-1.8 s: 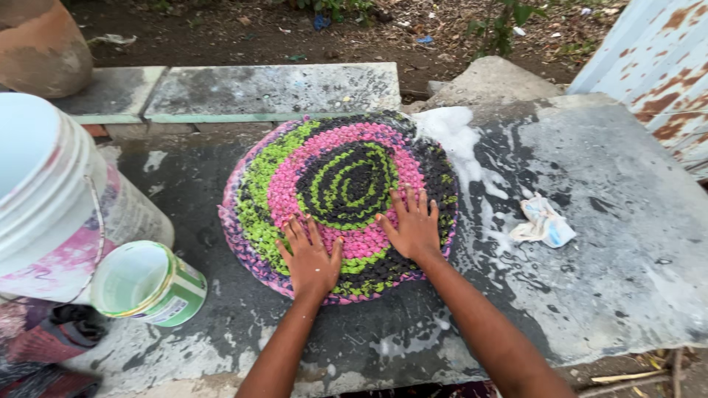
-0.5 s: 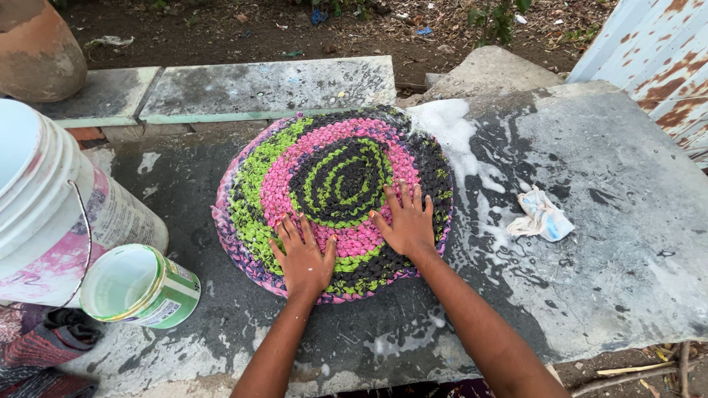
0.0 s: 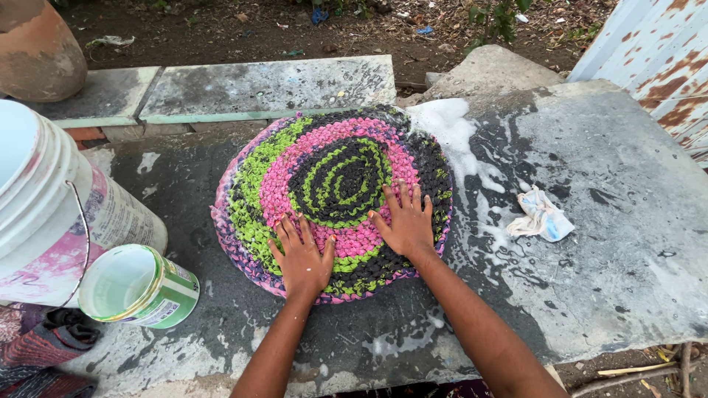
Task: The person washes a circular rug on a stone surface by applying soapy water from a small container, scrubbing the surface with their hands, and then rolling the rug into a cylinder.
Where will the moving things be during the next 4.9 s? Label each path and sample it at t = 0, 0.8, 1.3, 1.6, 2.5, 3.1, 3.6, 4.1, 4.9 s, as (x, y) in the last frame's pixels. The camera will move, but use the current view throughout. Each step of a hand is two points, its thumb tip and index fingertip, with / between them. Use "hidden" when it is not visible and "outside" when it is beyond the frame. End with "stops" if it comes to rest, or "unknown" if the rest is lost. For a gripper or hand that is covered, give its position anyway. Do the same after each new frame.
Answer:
left hand: (331, 238)/(297, 215) (328, 236)/(296, 215) (331, 254)/(318, 223) (333, 245)/(319, 218) (352, 245)/(341, 215) (353, 242)/(340, 214) (360, 241)/(353, 215) (359, 242)/(342, 208) (360, 243)/(345, 213)
right hand: (371, 214)/(388, 184) (342, 251)/(362, 213) (340, 246)/(359, 210) (345, 241)/(360, 208) (359, 235)/(359, 206) (361, 240)/(364, 209) (365, 237)/(365, 209) (365, 234)/(378, 204) (361, 231)/(380, 199)

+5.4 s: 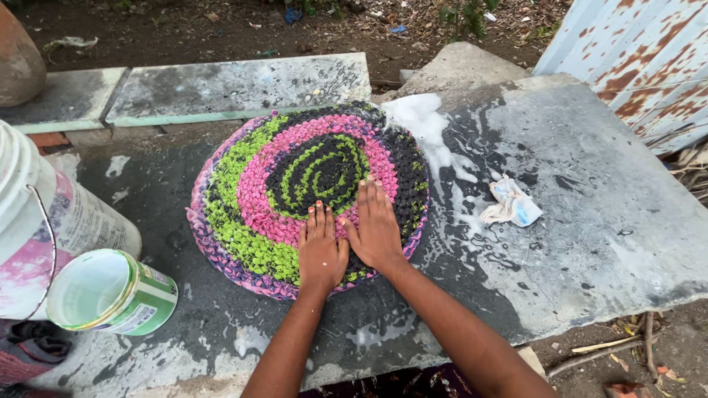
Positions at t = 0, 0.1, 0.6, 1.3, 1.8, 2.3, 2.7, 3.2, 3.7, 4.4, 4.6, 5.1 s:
round pink, green and black woven rug: (310, 200) (310, 199) (310, 200) (309, 202) (309, 201) (307, 200) (308, 201) (308, 201) (310, 202) (301, 214) (299, 210) (296, 219)
left hand: (342, 237)/(326, 207) (342, 235)/(326, 207) (343, 236)/(326, 208) (342, 238)/(326, 210) (343, 237)/(326, 209) (342, 237)/(325, 208) (343, 238)/(326, 209) (342, 237)/(325, 208) (350, 241)/(331, 210) (321, 286)/(328, 259) (300, 290)/(307, 265) (324, 264)/(305, 235)
right hand: (344, 220)/(366, 184) (342, 223)/(361, 191) (343, 222)/(361, 190) (342, 223)/(359, 190) (341, 223)/(356, 190) (341, 221)/(356, 189) (342, 222)/(357, 191) (342, 221)/(356, 190) (348, 228)/(356, 197) (346, 276)/(366, 260) (322, 282)/(341, 269) (332, 286)/(333, 255)

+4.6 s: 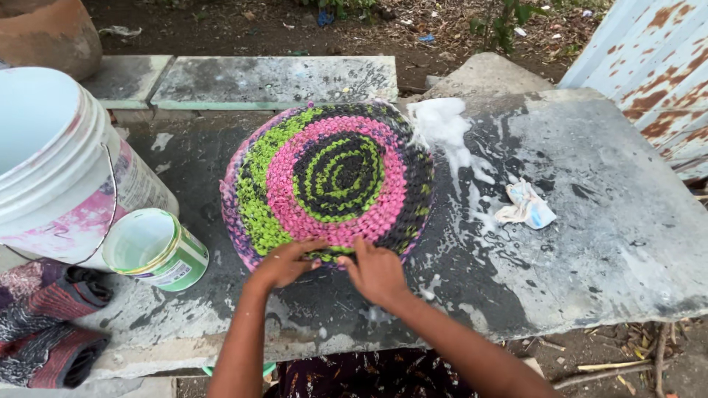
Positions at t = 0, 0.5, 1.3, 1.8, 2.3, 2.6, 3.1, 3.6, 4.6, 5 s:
round pink, green and black woven rug: (327, 186) (328, 196) (332, 191) (339, 192) (348, 184) stops
small green and white plastic tub: (155, 250) (155, 250) (155, 250) (155, 250) (216, 258) (344, 261) (355, 253) (345, 256) (332, 227) (331, 185)
left hand: (320, 266)/(329, 244) (344, 245)/(329, 217) (346, 242)/(329, 213) (220, 234)/(198, 196) (229, 251)/(234, 239) (365, 244)/(385, 238) (371, 231)/(373, 229) (387, 229)/(373, 228) (353, 176)/(351, 185) (292, 142)/(305, 151)
right hand: (341, 259)/(360, 250) (351, 262)/(354, 234) (386, 199)/(399, 172) (373, 207)/(392, 184) (377, 205)/(385, 184) (393, 198)/(404, 187) (409, 190)/(411, 191) (409, 186)/(402, 186) (344, 163)/(330, 165) (346, 152)/(343, 157)

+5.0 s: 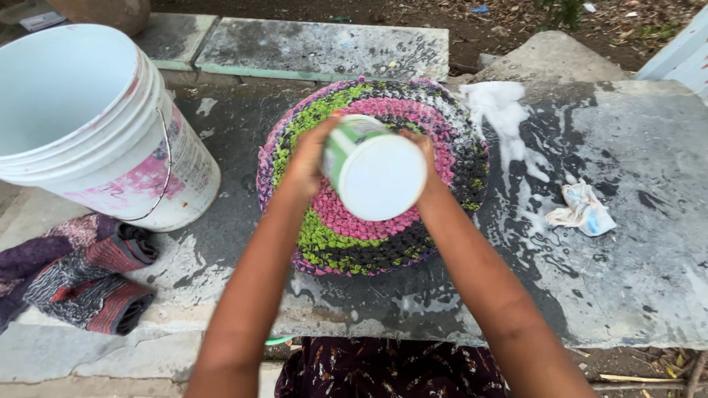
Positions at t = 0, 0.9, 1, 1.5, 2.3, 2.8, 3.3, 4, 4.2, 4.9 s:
small green and white plastic tub: (373, 166) (90, 58) (56, 48) (123, 119) (135, 127) (129, 136) (125, 142) (138, 133) stops
left hand: (338, 118)/(348, 128) outside outside (117, 131)/(119, 116) (106, 140)/(113, 137) (100, 153)/(112, 150) (93, 158)/(109, 153) (104, 143)/(120, 135) (103, 150)/(120, 139) (109, 150)/(117, 148)
right hand: (389, 131)/(385, 137) (359, 182)/(359, 164) (356, 184)/(355, 165) (361, 182)/(362, 164) (364, 181)/(365, 166) (358, 179)/(358, 162) (357, 180)/(357, 163) (361, 179)/(360, 162) (365, 179)/(364, 163) (358, 177)/(356, 160)

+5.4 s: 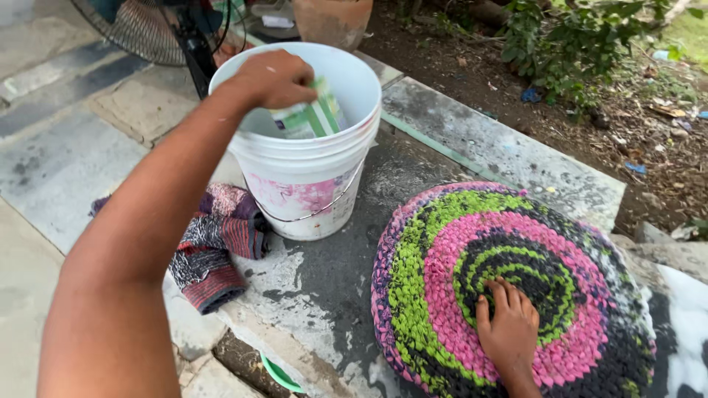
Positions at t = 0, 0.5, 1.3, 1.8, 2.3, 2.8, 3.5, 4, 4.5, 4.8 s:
round pink, green and black woven rug: (511, 292) (511, 292) (511, 292) (483, 298) (463, 299) (460, 293) (508, 283) (505, 286) (541, 283) (501, 302)
small green and white plastic tub: (309, 113) (314, 159) (324, 246) stops
right hand: (482, 299)/(489, 282) (479, 301)/(489, 283) (522, 308)/(521, 290) (592, 306)/(613, 318) (498, 299)/(512, 289) (502, 286)/(529, 273) (515, 290)/(518, 288) (551, 278)/(560, 271) (546, 280)/(568, 266) (563, 286)/(560, 279)

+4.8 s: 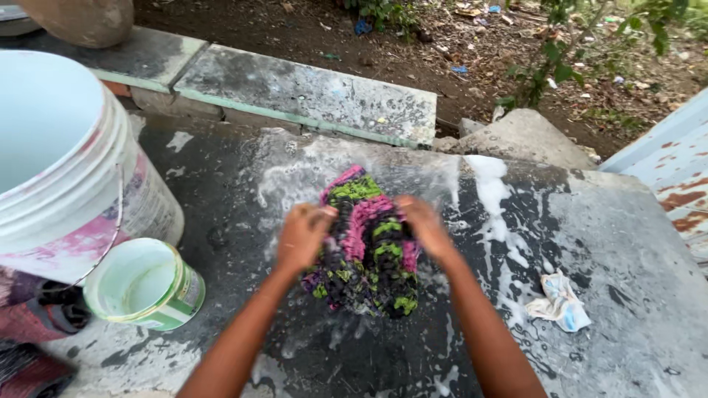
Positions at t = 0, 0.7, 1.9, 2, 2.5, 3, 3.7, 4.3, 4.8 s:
round pink, green and black woven rug: (363, 243) (379, 197) (347, 266) (347, 264) (353, 265) (345, 262) (360, 247) (365, 258) (374, 204)
left hand: (325, 212)/(318, 215) (403, 216)/(359, 181) (337, 250)/(327, 231) (336, 243)/(326, 227) (329, 246)/(316, 227) (292, 240)/(282, 208) (323, 312)/(322, 259) (321, 323)/(308, 261) (266, 117)/(268, 99)
right hand: (402, 207)/(402, 201) (437, 193)/(428, 153) (362, 262)/(363, 235) (364, 251)/(365, 233) (391, 237)/(385, 222) (442, 242)/(432, 228) (438, 261)/(469, 248) (461, 268)/(463, 250) (498, 140)/(508, 138)

